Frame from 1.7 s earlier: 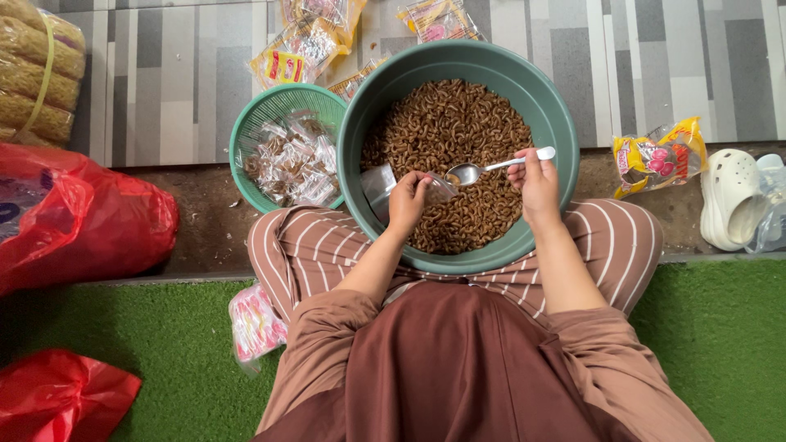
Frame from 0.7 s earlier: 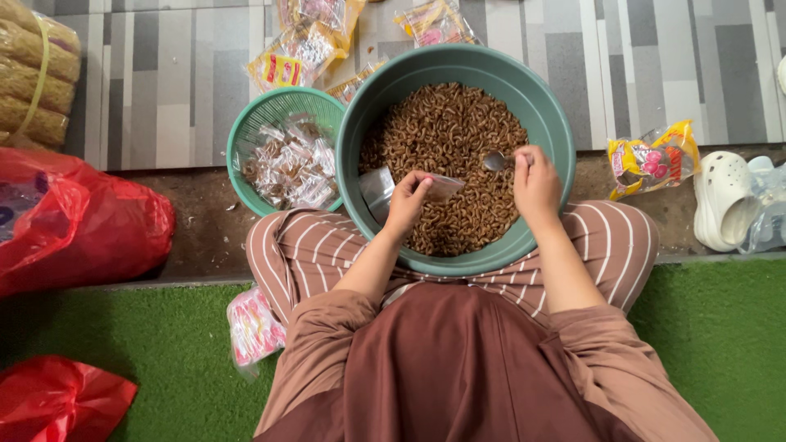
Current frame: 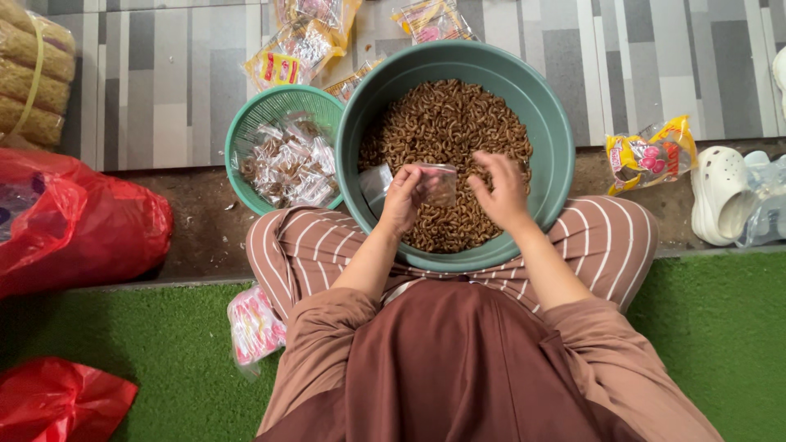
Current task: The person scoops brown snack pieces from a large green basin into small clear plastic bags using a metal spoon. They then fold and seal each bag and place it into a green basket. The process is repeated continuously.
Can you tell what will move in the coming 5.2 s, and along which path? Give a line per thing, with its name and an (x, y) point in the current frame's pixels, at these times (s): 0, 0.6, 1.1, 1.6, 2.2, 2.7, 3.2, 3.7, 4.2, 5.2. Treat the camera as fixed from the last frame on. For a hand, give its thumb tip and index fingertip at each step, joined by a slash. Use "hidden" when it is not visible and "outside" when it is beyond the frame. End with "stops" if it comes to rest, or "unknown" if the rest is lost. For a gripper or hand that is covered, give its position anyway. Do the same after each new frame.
small clear plastic bag: (435, 184) (446, 193) (445, 193) (445, 195) (445, 192) (453, 177) (279, 125) hidden hidden hidden
small clear plastic bag: hidden hidden hidden hidden hidden hidden hidden hidden (410, 188) (464, 188)
left hand: (416, 170)/(421, 173) (435, 181)/(438, 181) (438, 183)/(438, 184) (445, 189)/(444, 192) (433, 178)/(432, 182) (439, 182)/(452, 187) (302, 138)/(281, 133) (408, 188)/(411, 176) (406, 181)/(399, 179) (455, 194)/(451, 196)
right hand: (469, 176)/(475, 155) (464, 187)/(461, 168) (460, 191)/(455, 178) (451, 194)/(456, 191) (464, 192)/(467, 191) (487, 173)/(488, 169) (465, 206)/(467, 189) (468, 209)/(468, 192) (465, 212)/(465, 199) (455, 203)/(457, 205)

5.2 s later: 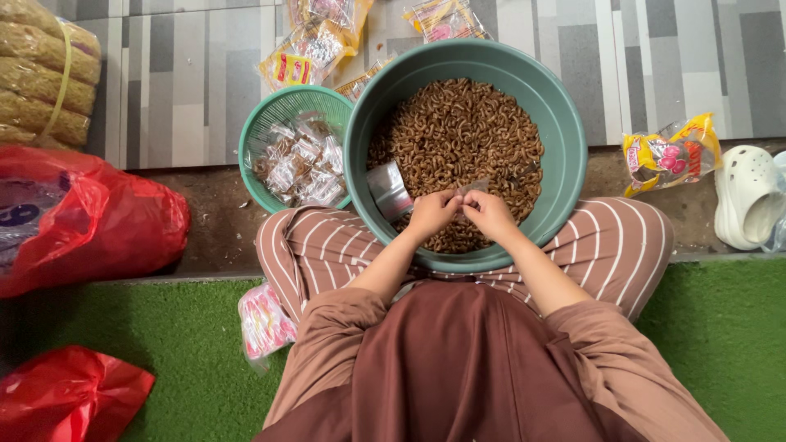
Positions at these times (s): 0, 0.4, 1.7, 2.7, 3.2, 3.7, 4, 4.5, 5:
metal spoon: (522, 173) (522, 173) (528, 182) (484, 188) (492, 183) (503, 172) (487, 174) (505, 159) (488, 178)
small clear plastic bag: (470, 192) (459, 194) (437, 193) (435, 192) (428, 184) (437, 191) (446, 189) (442, 191) (397, 163)
left hand: (462, 198)/(458, 200) (459, 203)/(453, 209) (451, 192)/(442, 177) (448, 191)/(436, 175) (437, 187)/(426, 167) (443, 201)/(437, 173) (449, 202)/(442, 171) (447, 189)/(438, 165) (366, 148)/(402, 114)
right hand: (462, 207)/(464, 208) (463, 207)/(466, 207) (518, 177)/(540, 171) (498, 172)/(489, 179) (523, 166)/(510, 173) (545, 159)/(531, 164) (515, 159)/(502, 165) (535, 157)/(527, 154) (509, 170)/(503, 169)

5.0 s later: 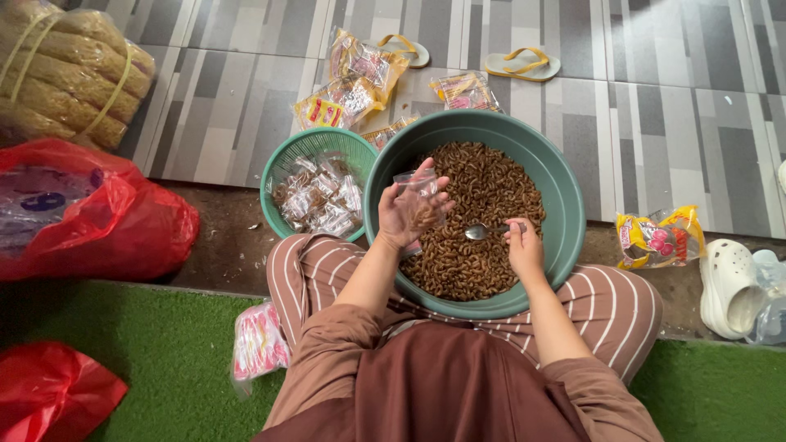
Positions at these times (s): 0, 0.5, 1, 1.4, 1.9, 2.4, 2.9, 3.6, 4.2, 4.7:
small clear plastic bag: (420, 200) (426, 208) (446, 213) (473, 225) (471, 221) (471, 228) (461, 219) hidden hidden hidden
left hand: (396, 183)/(431, 159) (405, 185)/(442, 163) (451, 200)/(443, 171) (469, 214)/(477, 212) (464, 208)/(463, 210) (471, 220)/(469, 221) (451, 205)/(451, 208) (363, 160)/(352, 145) (417, 225)/(415, 222) (456, 239)/(457, 233)
right hand: (514, 225)/(508, 224) (508, 227)/(508, 226) (469, 225)/(483, 196) (486, 213)/(484, 209) (483, 217)/(485, 199) (477, 223)/(481, 221) (481, 225)/(486, 226) (487, 233)/(490, 225) (472, 257)/(473, 245) (467, 253)/(469, 244)

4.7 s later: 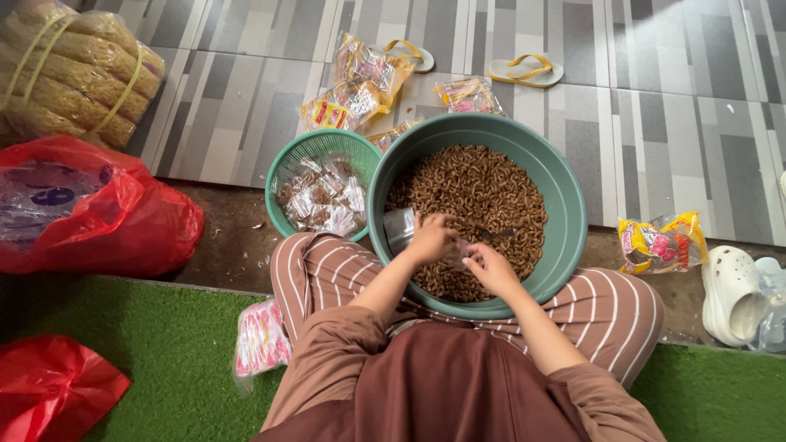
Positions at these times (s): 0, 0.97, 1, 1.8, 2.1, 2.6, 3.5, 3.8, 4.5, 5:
metal spoon: (497, 235) (497, 235) (497, 235) (497, 235) (497, 235) (503, 234) (526, 213) (511, 221) stops
small clear plastic bag: (457, 250) (464, 264) (464, 264) (465, 242) (479, 254) (452, 235) stops
left hand: (455, 248)/(457, 241) (462, 257)/(462, 257) (463, 256)/(462, 257) (474, 265)/(472, 261) (473, 273)/(489, 246) (468, 244)/(455, 230) (466, 240)/(454, 226) (466, 240)/(453, 226) (464, 241)/(453, 226) (462, 248)/(455, 222)
right hand: (466, 261)/(468, 252) (467, 260)/(467, 263) (468, 260)/(468, 262) (480, 256)/(474, 249) (471, 262)/(475, 248) (503, 236)/(522, 225) (540, 209)/(535, 209) (529, 210)/(518, 212) (541, 217)/(530, 217) (544, 221)/(532, 222)

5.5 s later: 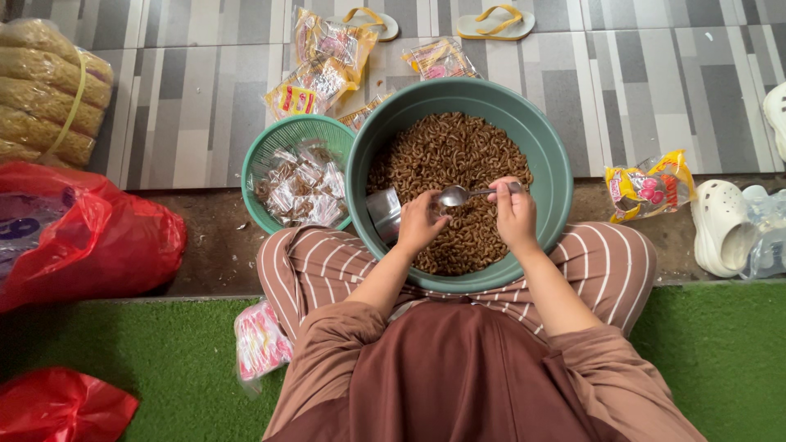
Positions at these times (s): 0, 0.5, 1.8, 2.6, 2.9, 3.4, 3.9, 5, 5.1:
metal spoon: (479, 192) (507, 199) (495, 197) (498, 192) (490, 190) (501, 192) (499, 189) (501, 214) (494, 209)
small clear plastic bag: (436, 210) (424, 213) (420, 203) stops
left hand: (449, 219)/(439, 194) (420, 200)/(422, 163) (436, 209)/(420, 175) (436, 209)/(421, 175) (435, 210)/(420, 177) (436, 212)/(421, 177) (436, 212)/(422, 178) (440, 213)/(420, 169) (441, 214)/(422, 170)
right hand: (502, 184)/(494, 188) (516, 191)/(515, 189) (514, 189)/(507, 189) (520, 184)/(513, 185) (508, 181)/(504, 183) (526, 186)/(517, 185) (527, 187)/(518, 185) (507, 202)/(504, 203) (500, 208)/(499, 208)

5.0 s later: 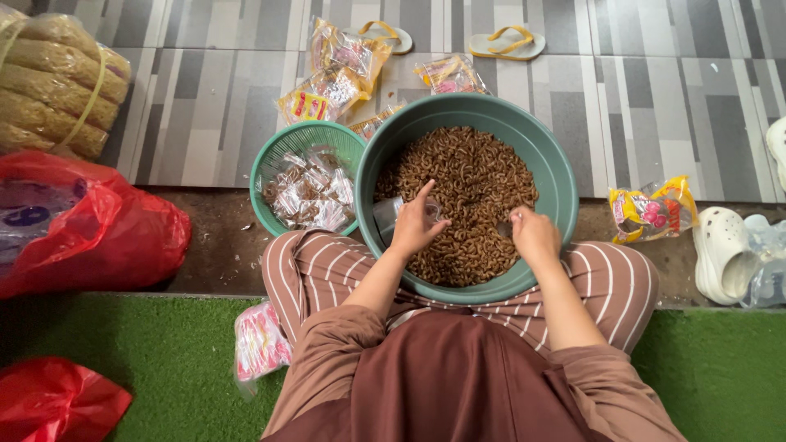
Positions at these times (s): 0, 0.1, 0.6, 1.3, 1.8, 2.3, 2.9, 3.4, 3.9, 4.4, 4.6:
small clear plastic bag: (432, 211) (433, 211) (439, 216) (454, 222) (458, 218) (462, 210) (455, 221) (451, 228) (453, 231) (416, 194) (361, 172)
left hand: (449, 223)/(431, 179) (449, 224)/(433, 180) (457, 231)/(442, 186) (456, 235)/(457, 233) (455, 233)/(457, 231) (430, 205)/(449, 213) (444, 220)/(448, 219) (445, 220)/(445, 220) (451, 226)/(451, 228) (396, 183)/(400, 188) (327, 162)/(333, 165)
right hand: (515, 216)/(512, 217) (508, 222)/(506, 221) (471, 217)/(475, 196) (467, 219)/(465, 215) (471, 212)/(470, 209) (486, 204)/(484, 203) (469, 221)/(467, 217) (464, 227)/(463, 213) (456, 231)/(462, 229) (467, 227)/(470, 225) (466, 227)/(467, 221)

